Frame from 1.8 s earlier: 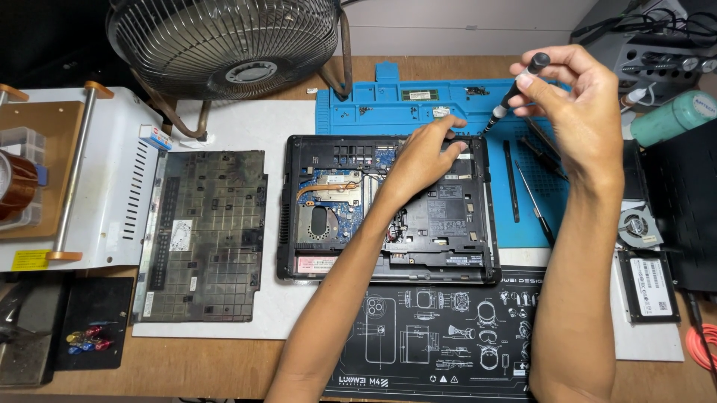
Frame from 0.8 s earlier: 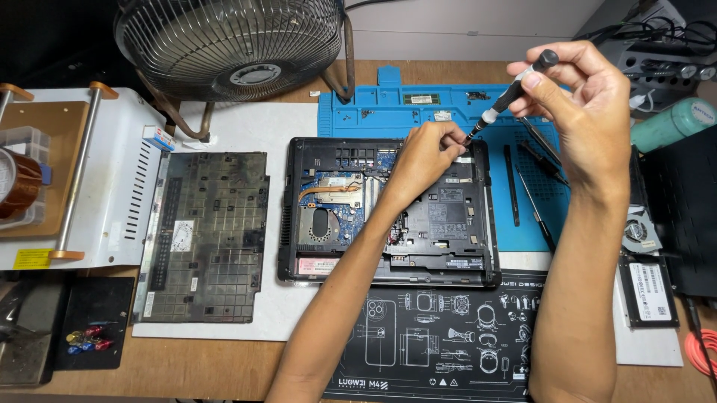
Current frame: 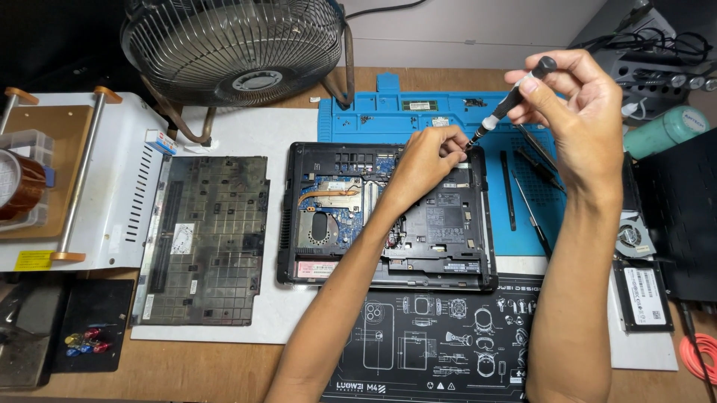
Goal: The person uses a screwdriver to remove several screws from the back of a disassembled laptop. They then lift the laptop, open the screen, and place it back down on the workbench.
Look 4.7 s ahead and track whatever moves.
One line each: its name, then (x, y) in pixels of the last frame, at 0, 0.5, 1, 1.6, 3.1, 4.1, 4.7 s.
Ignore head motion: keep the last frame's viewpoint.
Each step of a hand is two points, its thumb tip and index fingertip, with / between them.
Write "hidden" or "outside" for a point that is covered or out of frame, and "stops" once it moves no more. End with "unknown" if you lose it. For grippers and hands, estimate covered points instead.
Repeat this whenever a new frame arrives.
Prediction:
black and white precision screwdriver: (509, 104) (519, 97) (524, 97) (527, 98) (510, 99) (466, 119) (482, 121)
left hand: (466, 156)/(468, 155) (451, 140)/(462, 135) (430, 123)/(431, 121) (409, 146)/(408, 118) (423, 141)/(417, 119) (401, 120)/(402, 98) (403, 114)/(409, 89)
right hand: (522, 79)/(530, 65) (531, 76)/(542, 59) (533, 76)/(545, 60) (535, 79)/(547, 61) (514, 85)/(526, 70) (467, 109)/(477, 105) (482, 108)/(490, 103)

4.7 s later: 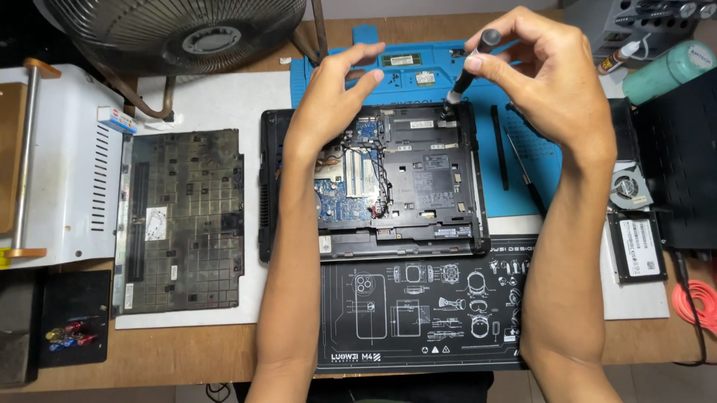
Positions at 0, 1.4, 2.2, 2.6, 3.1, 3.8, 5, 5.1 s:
black and white precision screwdriver: (467, 75) (414, 47) (394, 55) (390, 65) (395, 62) (401, 61) stops
left hand: (379, 73)/(385, 42) (274, 107)/(298, 93) (316, 113)/(305, 111) (314, 114)/(303, 109) (317, 107)/(302, 108) (314, 108)/(297, 110) stops
right hand: (466, 59)/(476, 52) (429, 6)/(428, 4) (452, 36)/(434, 36) (444, 64)/(427, 63) (448, 60)/(431, 60) (451, 58)/(433, 63) stops

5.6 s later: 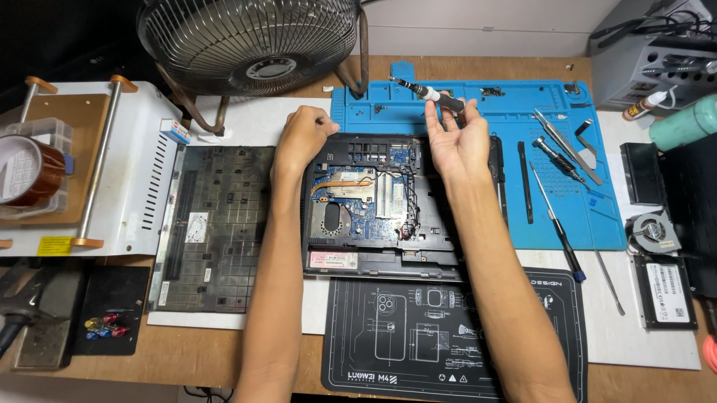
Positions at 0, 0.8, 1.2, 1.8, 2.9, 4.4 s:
black and white precision screwdriver: (431, 94) (446, 91) (478, 83) (544, 76) (598, 72) (496, 133)
black disassembled laptop: (404, 206) (404, 206) (404, 206) (404, 206) (404, 206) (386, 205)
left hand: (336, 125)/(336, 131) (334, 109)/(334, 117) (366, 107)/(365, 114) (396, 117)/(405, 119) (488, 106)/(506, 103) (300, 164)/(293, 150)
right hand: (478, 97)/(462, 102) (489, 96)/(473, 101) (517, 90)/(503, 97) (577, 98)/(564, 91) (635, 95)/(619, 88) (466, 148)/(487, 153)

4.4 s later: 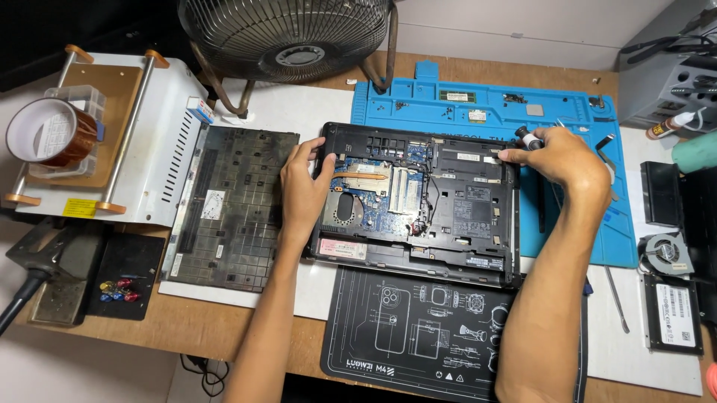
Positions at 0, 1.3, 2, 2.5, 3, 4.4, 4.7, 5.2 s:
black and white precision screwdriver: (534, 142) (530, 136) (528, 141) (528, 140) (529, 139) (612, 108) (585, 110) (605, 97)
small black plastic slot insert: hidden hidden hidden (312, 136) (298, 136) (569, 100) (549, 103) (554, 99)
left hand: (330, 156)/(324, 141) (330, 159)/(328, 144) (321, 148)/(317, 137) (314, 143)/(316, 129) (286, 142)/(285, 125) (418, 94)/(424, 84) (343, 108)/(352, 100) (329, 130)/(337, 121)
right hand: (501, 155)/(521, 162) (502, 155)/(538, 162) (495, 156)/(540, 161) (495, 155)/(533, 167) (498, 149)/(525, 169) (585, 99)/(584, 91) (563, 104)/(561, 92) (585, 81)/(583, 89)

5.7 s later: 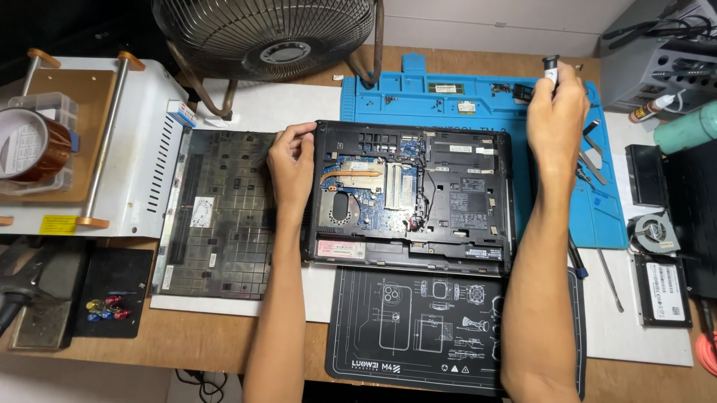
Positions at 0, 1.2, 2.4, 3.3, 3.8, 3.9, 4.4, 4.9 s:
black and white precision screwdriver: (551, 78) (521, 126) (532, 128) (536, 124) (485, 88) (447, 98) (411, 114) (407, 118)
black disassembled laptop: (408, 197) (411, 198) (427, 201) (428, 203) (430, 210) stops
left hand: (306, 137)/(316, 126) (323, 139)/(309, 145) (341, 141)/(329, 139) (344, 143)/(326, 145) (369, 115)/(366, 103) (387, 122)/(394, 108) (388, 150)/(397, 144) (400, 154)/(400, 153)
right hand: (553, 82)/(543, 91) (497, 129)/(517, 127) (499, 134)/(549, 148) (509, 123)/(530, 143) (473, 81)/(478, 65) (438, 95)/(451, 77) (397, 128)/(403, 113) (393, 132)/(398, 122)

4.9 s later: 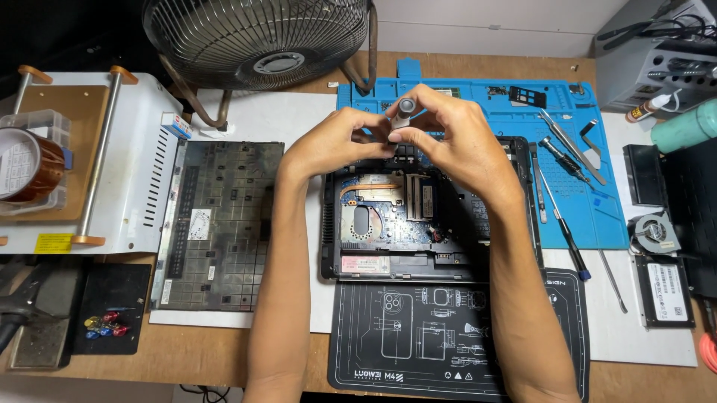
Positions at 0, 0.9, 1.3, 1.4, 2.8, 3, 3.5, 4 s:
left hand: (396, 154)/(396, 152) (396, 151)/(399, 153) (391, 150)/(397, 151) (392, 151)/(395, 152) (403, 163)/(405, 134) (403, 161)/(404, 139) (405, 159)/(395, 139) (400, 157)/(395, 143)

